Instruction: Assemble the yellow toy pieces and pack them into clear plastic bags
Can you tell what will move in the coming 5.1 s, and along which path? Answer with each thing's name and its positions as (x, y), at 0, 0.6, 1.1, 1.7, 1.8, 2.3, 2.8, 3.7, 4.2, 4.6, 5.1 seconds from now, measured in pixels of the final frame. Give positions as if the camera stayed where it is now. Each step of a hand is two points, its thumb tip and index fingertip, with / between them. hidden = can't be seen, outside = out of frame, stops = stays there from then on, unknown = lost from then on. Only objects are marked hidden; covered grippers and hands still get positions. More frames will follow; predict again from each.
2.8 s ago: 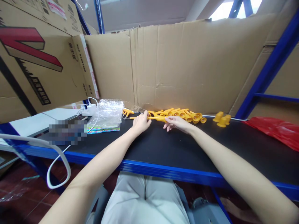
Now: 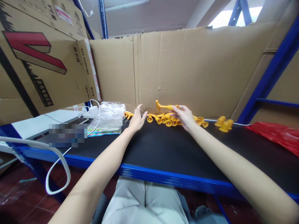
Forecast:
yellow T-handle corkscrew: (159, 106) (153, 113) hidden hidden hidden hidden hidden hidden hidden hidden hidden
yellow bell-shaped sleeve: (172, 108) (159, 117) hidden hidden hidden hidden hidden hidden hidden hidden hidden
yellow T-handle corkscrew: hidden (139, 121) (139, 121) (140, 124) (140, 124) (138, 118) (135, 111) (144, 123) (148, 129) (147, 130) (149, 127)
yellow bell-shaped sleeve: (225, 127) (225, 127) (225, 127) (225, 127) (225, 127) (224, 128) (207, 129) (169, 132) (172, 130) (169, 130) (166, 129)
left hand: (146, 114)/(143, 106) (136, 122)/(136, 117) (136, 125)/(139, 119) (138, 125)/(139, 124) (137, 125)/(138, 124) unknown
right hand: (172, 107)/(174, 108) (157, 118)/(158, 113) (152, 121)/(155, 117) (174, 106)/(173, 103) (190, 103)/(188, 100) (219, 123)/(222, 124) unknown

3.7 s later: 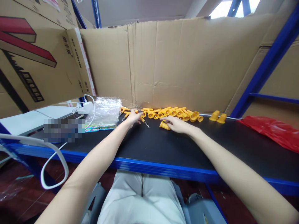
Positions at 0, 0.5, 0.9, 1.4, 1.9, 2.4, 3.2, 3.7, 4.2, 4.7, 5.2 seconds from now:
yellow T-handle corkscrew: (141, 118) (145, 124) (143, 124) (145, 122) (146, 120) (147, 117) (148, 116) stops
yellow bell-shaped sleeve: (164, 126) (167, 124) (164, 124) (161, 123) (161, 120) (161, 118) (162, 117) stops
left hand: (143, 112)/(139, 111) (147, 123)/(141, 121) (143, 126)/(141, 124) (145, 125)/(143, 123) (148, 121)/(147, 119) (149, 119)/(147, 116) (150, 118)/(149, 115) stops
right hand: (168, 124)/(161, 120) (165, 126)/(166, 125) (165, 126)/(171, 125) (162, 124)/(169, 125) (165, 123)/(167, 118) (164, 119)/(165, 117) (167, 116)/(166, 119) (170, 111)/(167, 125) (166, 115)/(167, 120) (169, 111)/(165, 120) (166, 115)/(165, 119)

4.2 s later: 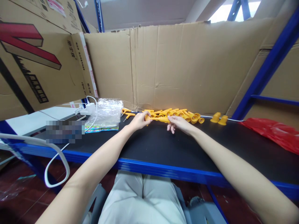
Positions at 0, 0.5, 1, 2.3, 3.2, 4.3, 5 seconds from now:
right hand: (167, 117)/(168, 122) (170, 113)/(166, 121) (167, 117)/(166, 121) (169, 114)/(168, 122) (166, 118)/(168, 122) (167, 116)/(166, 122) (166, 119)/(168, 115)

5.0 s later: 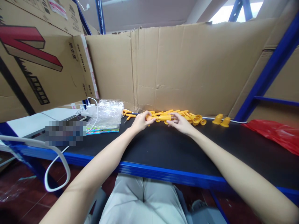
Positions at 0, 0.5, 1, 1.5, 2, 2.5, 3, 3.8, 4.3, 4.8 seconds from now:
yellow T-handle corkscrew: (151, 118) (151, 118) (151, 118) (151, 118) (151, 118) (151, 119) (168, 102) hidden hidden hidden
yellow bell-shaped sleeve: (165, 118) (165, 119) (165, 119) (164, 120) (165, 120) (165, 120) (181, 106) hidden hidden hidden
yellow T-handle corkscrew: (130, 116) (130, 116) (130, 116) (130, 116) (130, 116) (130, 116) (131, 116) (133, 117) (137, 118) (140, 119)
left hand: (155, 119)/(151, 117) (156, 121)/(152, 117) (155, 120)/(152, 117) (155, 120)/(152, 117) (155, 121)/(152, 118) (155, 120)/(152, 118) (138, 116)/(138, 112) (136, 124)/(137, 122) (137, 124)/(139, 122) (136, 124)/(139, 122)
right hand: (167, 121)/(169, 117) (169, 119)/(171, 123) (169, 118)/(170, 123) (168, 119)/(169, 123) (168, 119)/(169, 123) (168, 119)/(169, 123) (178, 108)/(185, 106) (161, 117)/(159, 112) (201, 106)/(203, 99) (223, 121)/(225, 120)

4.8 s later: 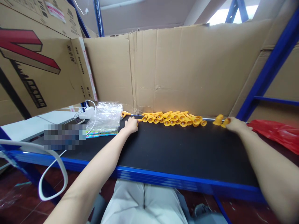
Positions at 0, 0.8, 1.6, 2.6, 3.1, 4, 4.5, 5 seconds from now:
yellow T-handle corkscrew: (139, 121) (141, 125) (143, 126) (144, 125) (145, 126) (147, 124) stops
yellow bell-shaped sleeve: (226, 123) (199, 131) (167, 125) (163, 123) (162, 125) (159, 124) stops
left hand: (135, 126)/(139, 124) (138, 125)/(138, 123) (143, 128)/(141, 126) (143, 129)/(142, 125) (144, 129)/(143, 126) (146, 127)/(146, 125) (147, 127)/(147, 125) (150, 123)/(147, 125)
right hand: (224, 122)/(226, 121) (200, 127)/(201, 127) (168, 120)/(168, 118) (163, 128)/(164, 123) (163, 127)/(161, 124) (162, 125)/(162, 123) (161, 122)/(162, 125) (162, 120)/(163, 127)

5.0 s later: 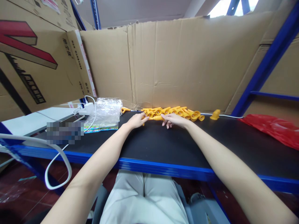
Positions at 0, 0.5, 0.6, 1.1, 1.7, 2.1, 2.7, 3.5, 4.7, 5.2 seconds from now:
yellow T-handle corkscrew: (147, 118) (148, 117) (148, 117) (148, 117) (149, 117) (149, 117) (158, 97) hidden hidden hidden
yellow bell-shaped sleeve: (158, 118) (158, 117) (158, 117) (158, 118) (158, 118) (158, 117) (170, 101) hidden hidden hidden
yellow T-handle corkscrew: (124, 110) (124, 110) (124, 110) (124, 110) (124, 110) (124, 110) (124, 110) (124, 110) (126, 110) (132, 111)
left hand: (149, 117)/(146, 119) (149, 116)/(146, 118) (149, 117)/(146, 118) (150, 117)/(146, 117) (149, 116)/(146, 117) (150, 116)/(146, 117) (144, 111)/(142, 109) (135, 117)/(131, 114) (131, 115)/(130, 116) (134, 116)/(135, 115)
right hand: (161, 115)/(162, 122) (160, 115)/(162, 121) (161, 115)/(161, 121) (160, 115)/(162, 122) (162, 110)/(162, 123) (160, 113)/(160, 118) (168, 100)/(170, 101) (151, 113)/(153, 109) unknown

